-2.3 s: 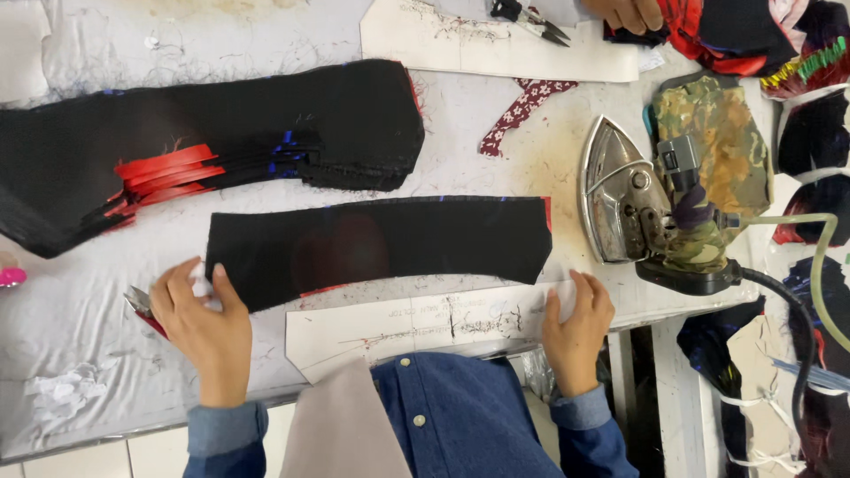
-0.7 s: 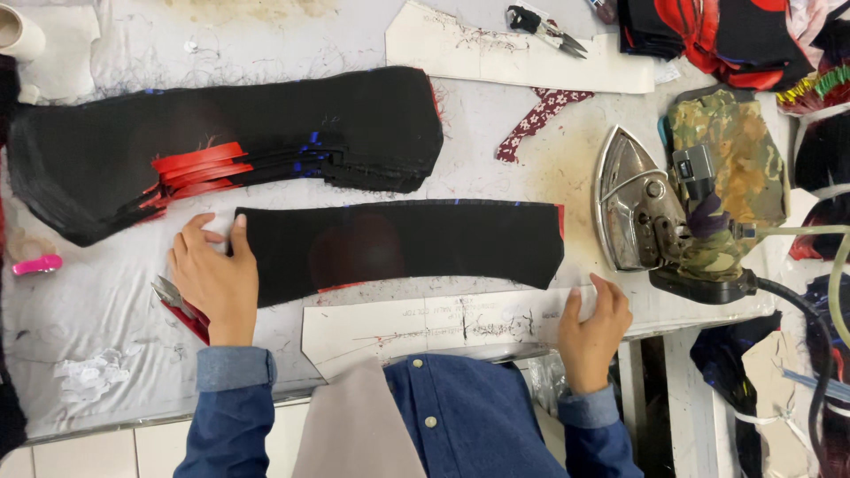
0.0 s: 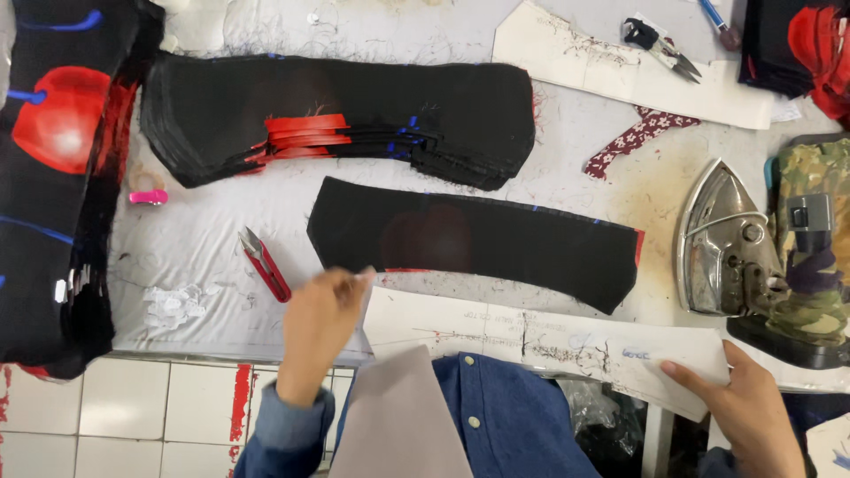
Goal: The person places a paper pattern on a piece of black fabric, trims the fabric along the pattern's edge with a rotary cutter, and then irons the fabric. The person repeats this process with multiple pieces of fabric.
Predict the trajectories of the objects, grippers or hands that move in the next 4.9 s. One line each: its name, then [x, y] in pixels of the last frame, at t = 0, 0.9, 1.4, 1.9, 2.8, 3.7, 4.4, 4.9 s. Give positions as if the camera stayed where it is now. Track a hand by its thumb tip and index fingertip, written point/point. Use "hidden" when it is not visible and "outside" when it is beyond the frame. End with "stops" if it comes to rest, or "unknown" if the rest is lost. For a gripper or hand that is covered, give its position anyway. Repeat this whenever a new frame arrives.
white paper collar pattern with writing: [545, 344] [563, 360] [478, 240] [474, 238] [470, 237] [479, 240] stops
left hand: [370, 275]/[352, 295] [378, 335]/[371, 332] [340, 226]/[328, 236] [346, 224]/[326, 237] [341, 224]/[318, 233] [340, 228]/[320, 238] stops
right hand: [664, 359]/[680, 352] [731, 378]/[737, 366] [602, 261]/[627, 263] [602, 261]/[628, 256] [591, 288]/[611, 274] [587, 289]/[604, 278] [613, 297]/[625, 279] [607, 301]/[613, 279]

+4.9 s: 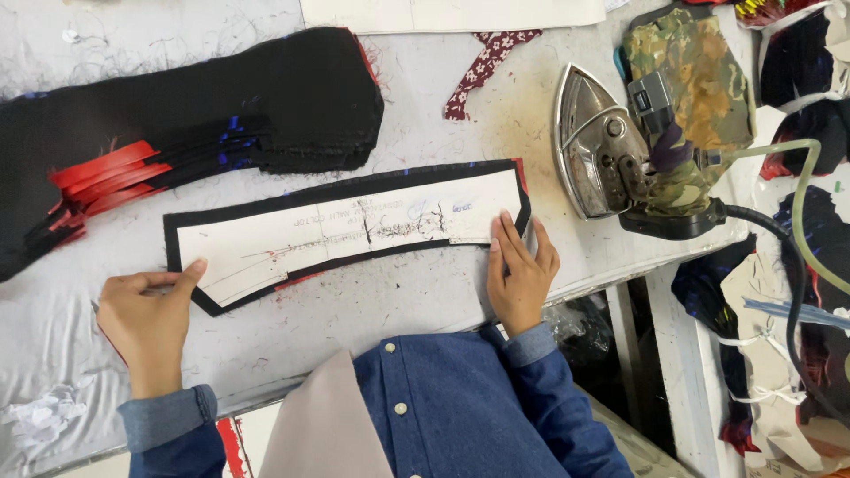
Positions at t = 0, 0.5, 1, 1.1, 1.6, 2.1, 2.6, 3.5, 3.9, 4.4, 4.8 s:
red thread snips: [112, 340] [112, 340] [112, 340] [112, 340] [112, 340] [112, 340] [112, 340] [340, 305] [515, 270] [462, 254] [546, 264]
left hand: [201, 264]/[182, 285] [202, 264]/[182, 280] [199, 267]/[177, 280] [200, 271]/[177, 283] [201, 275]/[178, 293] [171, 226]/[144, 226] [168, 222]/[154, 227] [316, 297]/[328, 295] [407, 272]/[406, 241] [407, 269]/[406, 236] [410, 271]/[411, 244]
right hand: [496, 244]/[494, 221] [490, 238]/[492, 213] [487, 240]/[489, 215] [485, 240]/[488, 215] [485, 246]/[490, 219] [498, 249]/[525, 217] [503, 247]/[526, 219] [396, 319]/[377, 288] [500, 263]/[500, 266] [454, 253]/[456, 242] [541, 265]/[527, 252]

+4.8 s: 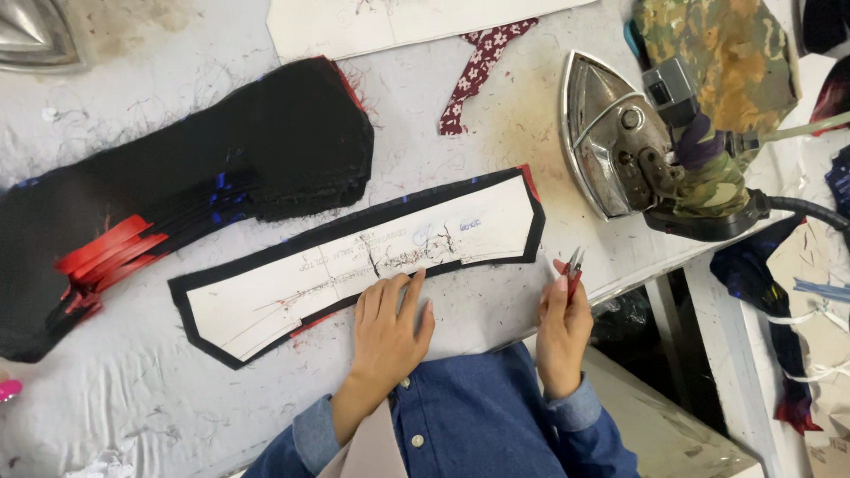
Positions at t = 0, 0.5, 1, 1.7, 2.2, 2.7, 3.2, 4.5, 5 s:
red thread snips: [572, 278] [474, 298] [466, 287] [467, 302] [333, 357] [310, 341] [312, 342] [238, 326] [238, 326]
left hand: [429, 302]/[425, 274] [453, 291]/[457, 264] [452, 289]/[458, 262] [443, 331]/[450, 319] [291, 352]/[280, 322] [293, 350]/[278, 322] [290, 351]/[273, 321] [375, 293]/[370, 260] [367, 327]/[377, 294]
right hand: [567, 281]/[550, 265] [486, 286]/[461, 316] [472, 276]/[461, 311] [474, 301]/[462, 329] [339, 341]/[338, 383] [315, 333]/[314, 378] [316, 335]/[315, 377] [452, 275]/[436, 259] [420, 296]/[394, 285]

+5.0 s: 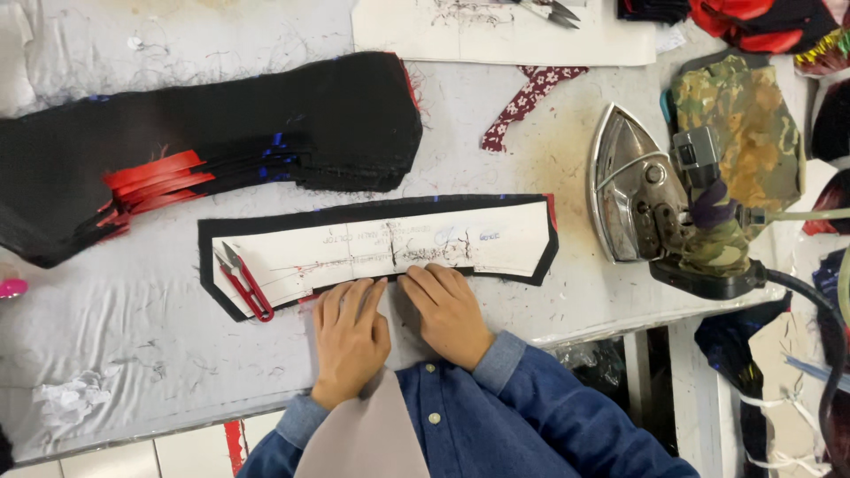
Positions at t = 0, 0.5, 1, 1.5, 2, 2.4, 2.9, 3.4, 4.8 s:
steam iron with camouflage-wrapped handle: [665, 198] [665, 198] [665, 198] [665, 198] [665, 198] [665, 198] [665, 198] [665, 198] [509, 288]
left hand: [368, 312]/[385, 282] [360, 311]/[370, 283] [327, 315]/[346, 287] [312, 305]/[333, 295] [315, 305]/[337, 290] [318, 304]/[342, 288] [370, 298]/[384, 282] [444, 273]/[429, 259] [395, 293]/[362, 269]
right hand: [424, 294]/[402, 277] [404, 305]/[384, 288] [402, 297]/[373, 283] [359, 302]/[344, 297] [415, 287]/[391, 279] [439, 294]/[416, 280] [489, 260]/[473, 246] [473, 262]/[469, 260] [471, 321]/[490, 284]

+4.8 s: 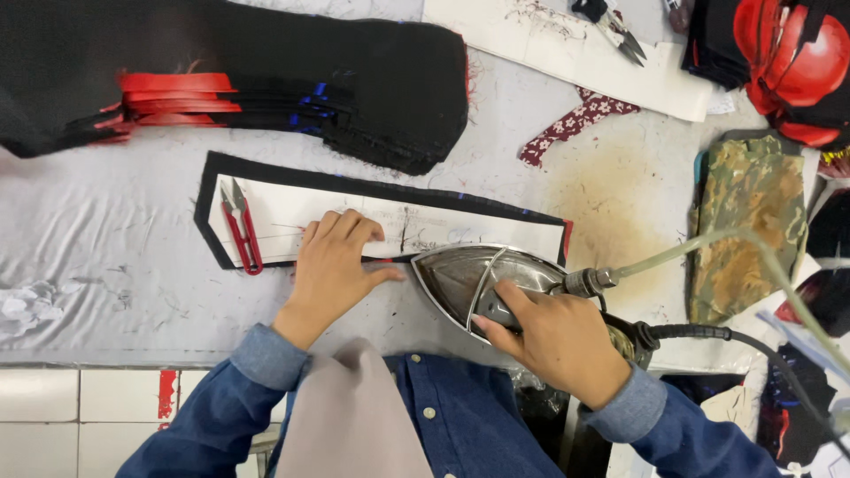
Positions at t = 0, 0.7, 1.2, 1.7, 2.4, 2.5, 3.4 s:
red thread snips: [242, 227] [242, 227] [242, 227] [242, 227] [242, 227] [239, 219] [192, 198]
steam iron with camouflage-wrapped handle: [518, 300] [484, 312] [469, 284] [460, 289] [361, 263] [364, 261] [693, 251]
left hand: [404, 277]/[377, 244] [391, 245]/[371, 239] [336, 254]/[324, 255] [324, 245]/[306, 244] [194, 231]/[204, 230] [202, 231]/[217, 227] [214, 264]/[219, 223]
right hand: [479, 324]/[506, 292] [445, 343]/[471, 308] [441, 319]/[465, 283] [442, 327]/[448, 285] [300, 288]/[317, 245] [300, 281]/[319, 239] [569, 217]/[574, 192]

